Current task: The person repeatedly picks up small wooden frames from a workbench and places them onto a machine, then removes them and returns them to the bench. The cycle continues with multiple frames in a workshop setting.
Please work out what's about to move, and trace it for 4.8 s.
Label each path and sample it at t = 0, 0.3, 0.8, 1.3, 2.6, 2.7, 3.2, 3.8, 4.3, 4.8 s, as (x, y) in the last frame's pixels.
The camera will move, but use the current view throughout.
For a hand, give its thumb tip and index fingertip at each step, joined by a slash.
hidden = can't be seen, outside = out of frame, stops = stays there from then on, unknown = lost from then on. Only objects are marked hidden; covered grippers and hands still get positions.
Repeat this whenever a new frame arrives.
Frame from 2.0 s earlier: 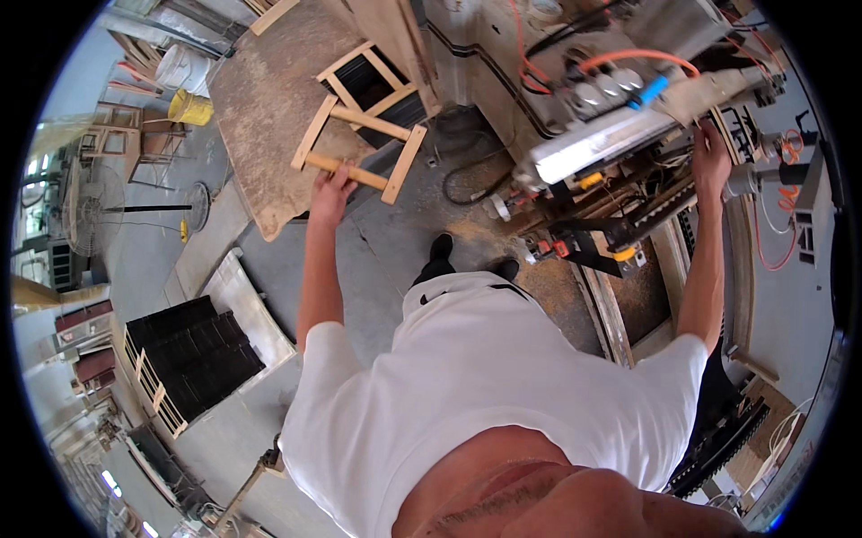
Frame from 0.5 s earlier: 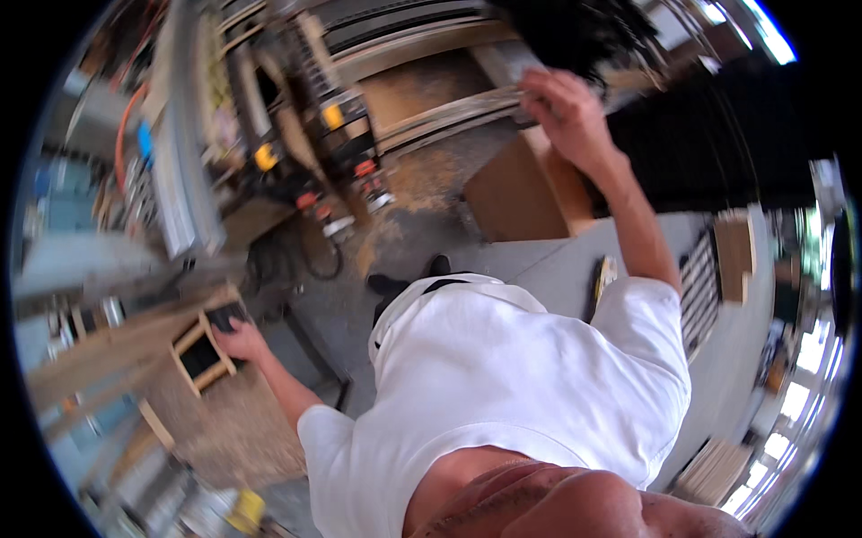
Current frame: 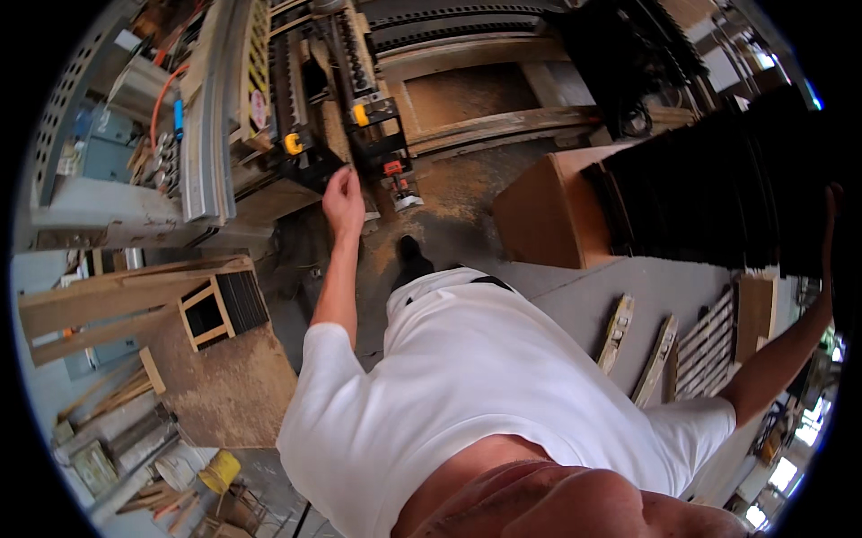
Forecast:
small wooden frame: (296, 19) (296, 19) (296, 23) (300, 100) (350, 297) (350, 300) (318, 345) (219, 346) (197, 348) (197, 315)
small wooden frame: hidden (832, 210) (613, 8) (355, 47) (293, 31) (296, 29) (312, 18) hidden hidden (294, 24)
left hand: (353, 177)/(348, 171) (328, 83)/(324, 81) (294, 35)/(303, 39) (337, 138)/(336, 131) (371, 319)/(368, 318) (373, 318)/(371, 318) (348, 352)/(345, 353) (238, 353)/(241, 352) (262, 315)/(245, 318) (240, 299)/(218, 305)

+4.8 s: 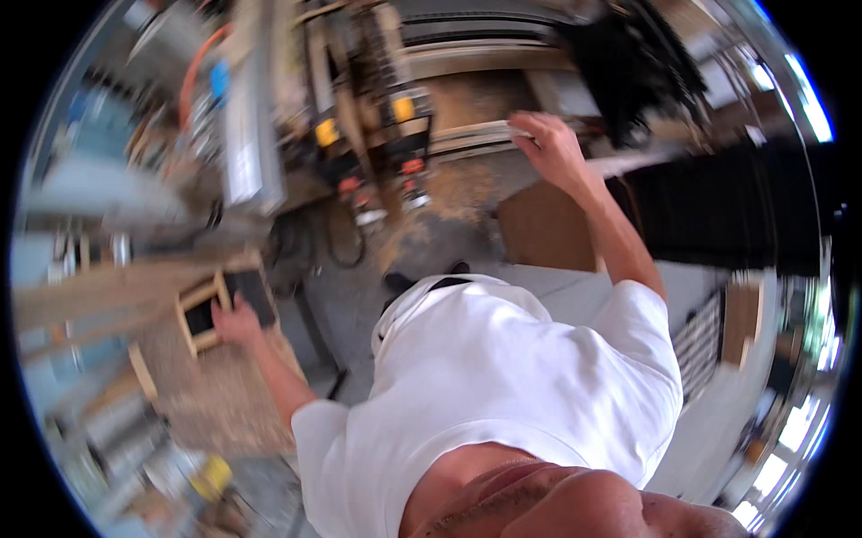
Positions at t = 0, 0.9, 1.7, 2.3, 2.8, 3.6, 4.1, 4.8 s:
small wooden frame: (323, 8) (323, 8) (329, 24) (369, 186) (356, 283) (367, 318) (305, 368) (214, 348)
small wooden frame: hidden hidden (533, 35) (339, 56) (322, 18) (322, 19) (345, 0) (338, 0)
left hand: (239, 294)/(216, 300) (341, 94)/(336, 91) (316, 40)/(320, 44) (370, 246)/(363, 235) (368, 318)/(362, 314) (376, 338)/(369, 341) (315, 385)/(313, 384) (241, 328)/(233, 340)

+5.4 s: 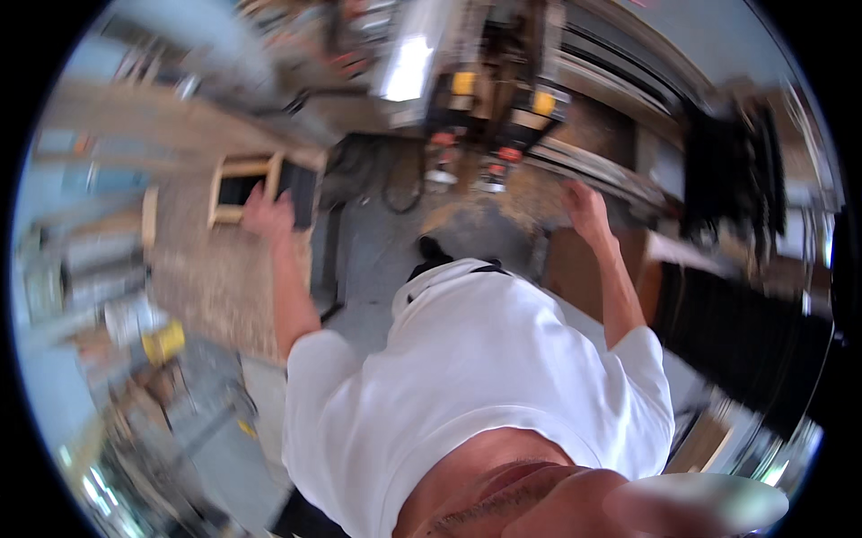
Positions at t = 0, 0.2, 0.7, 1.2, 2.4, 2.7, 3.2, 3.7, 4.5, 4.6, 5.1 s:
small wooden frame: outside outside outside outside (503, 128) (465, 178) (421, 241) (420, 251) (310, 283) (278, 270) (249, 210)
small wooden frame: hidden hidden (831, 316) (829, 257) (500, 15) outside outside outside outside outside outside
left hand: (289, 191)/(263, 181) (315, 173)/(293, 166) (464, 139)/(458, 127) (480, 15)/(470, 15) (454, 197)/(452, 182) (433, 238)/(427, 227) (408, 271)/(401, 266) (408, 272)/(402, 270) (306, 311)/(300, 306) (276, 298)/(274, 292) (256, 214)/(249, 227)
right hand: (568, 199)/(568, 186) (678, 186)/(685, 172) (823, 339)/(829, 335) (807, 310)/(818, 296) (485, 34)/(478, 27) (486, 9)/(475, 4) outside outside outside (511, 14)/(503, 3) (535, 169)/(533, 159)

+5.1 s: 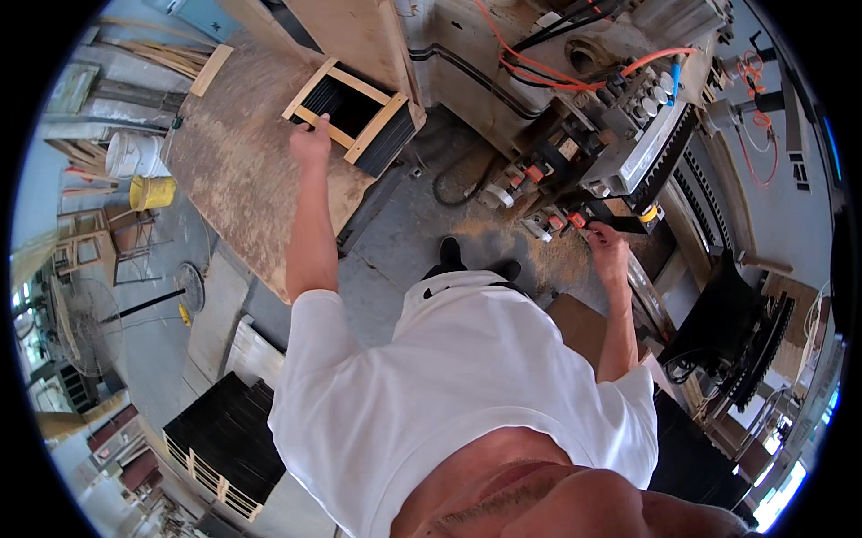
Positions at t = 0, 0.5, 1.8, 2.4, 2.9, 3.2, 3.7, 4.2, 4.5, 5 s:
small wooden frame: (345, 110) (339, 97) (365, 90) stops
small wooden frame: (693, 79) (693, 79) (693, 79) (683, 78) (667, 168) (604, 207) (505, 224) (473, 241) (462, 244) (401, 222)
small wooden frame: hidden hidden (743, 493) (756, 274) (643, 112) (631, 86) (640, 59) (644, 54) (649, 58) (674, 68)
left hand: (328, 117)/(312, 126) (367, 126)/(355, 106) (629, 78)/(619, 75) (637, 52)/(633, 62) (570, 177)/(574, 169) (519, 226)/(519, 215) (454, 244)/(456, 238) (436, 252)/(438, 249) (435, 255)/(427, 251) (362, 248)/(360, 241)
right hand: (591, 234)/(593, 225) (587, 268)/(589, 259) (720, 518)/(727, 520) (743, 320)/(751, 314) (644, 138)/(646, 130) (630, 105)/(628, 96) (642, 80)/(640, 71) (646, 69)/(643, 67) (650, 70)/(646, 69) (671, 71)/(670, 63)

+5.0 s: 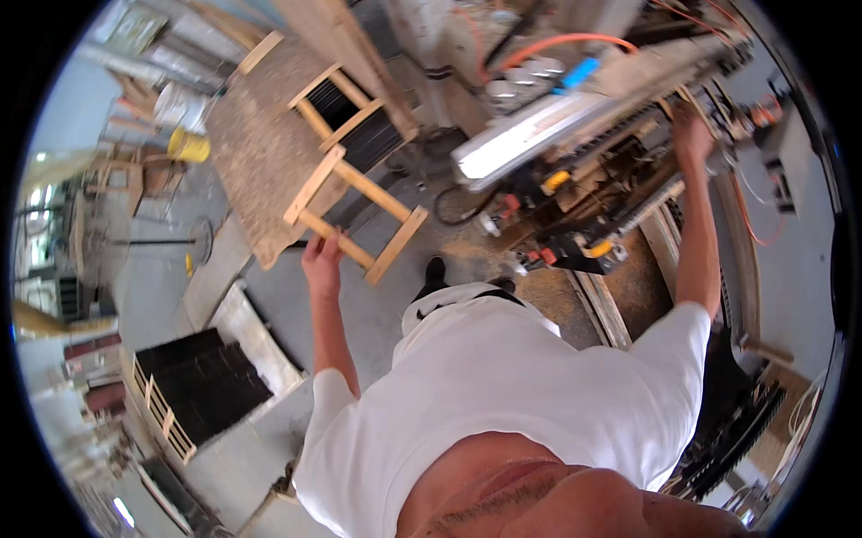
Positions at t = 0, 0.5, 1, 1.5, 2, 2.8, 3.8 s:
small wooden frame: (354, 214) (333, 109) (323, 92) (367, 82) (383, 91) stops
small wooden frame: (684, 110) (683, 106) (683, 102) (682, 98) (682, 98) (682, 98) (576, 195)
small wooden frame: hidden hidden hidden hidden outside (711, 492) (646, 162)
left hand: (333, 235)/(335, 230) (325, 116)/(328, 120) (376, 131)/(370, 112) (375, 88)/(371, 71) (497, 153)/(498, 135) (656, 124)/(650, 120) (552, 208)/(557, 201)
right hand: (676, 110)/(677, 102) (588, 232)/(591, 225) (545, 289)/(550, 283) (635, 320)/(645, 319) outside (649, 524)/(669, 518) (633, 182)/(636, 173)

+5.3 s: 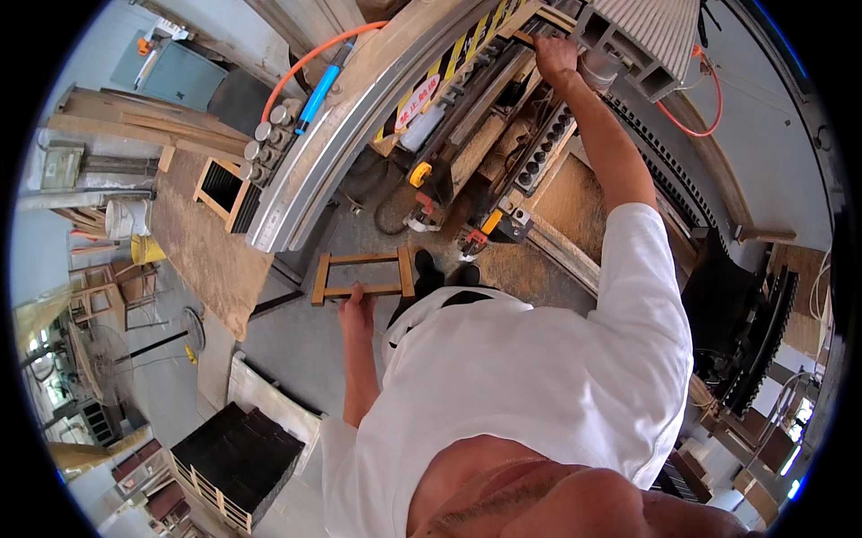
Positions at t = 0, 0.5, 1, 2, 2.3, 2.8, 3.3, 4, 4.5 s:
small wooden frame: (364, 276) (359, 287) (290, 290) (217, 186) (227, 167) stops
small wooden frame: (545, 31) (554, 34) (565, 40) hidden hidden (565, 39) (565, 39) (558, 34) (454, 183)
small wooden frame: hidden hidden hidden hidden hidden hidden (687, 533) (693, 305) (533, 93)
left hand: (357, 286)/(358, 283) (357, 294)/(356, 293) (287, 309)/(290, 303) (269, 192)/(251, 180) (266, 175)/(254, 163) (328, 165)/(324, 155) (487, 127)/(487, 116) (542, 28)/(537, 40) (430, 207)/(438, 195)
right hand: (545, 46)/(535, 34) (554, 50)/(545, 41) (551, 46)/(551, 37) (483, 259)/(487, 250) (499, 267)/(504, 258) (687, 500)/(698, 506) outside (656, 355)/(667, 348) (519, 114)/(519, 105)

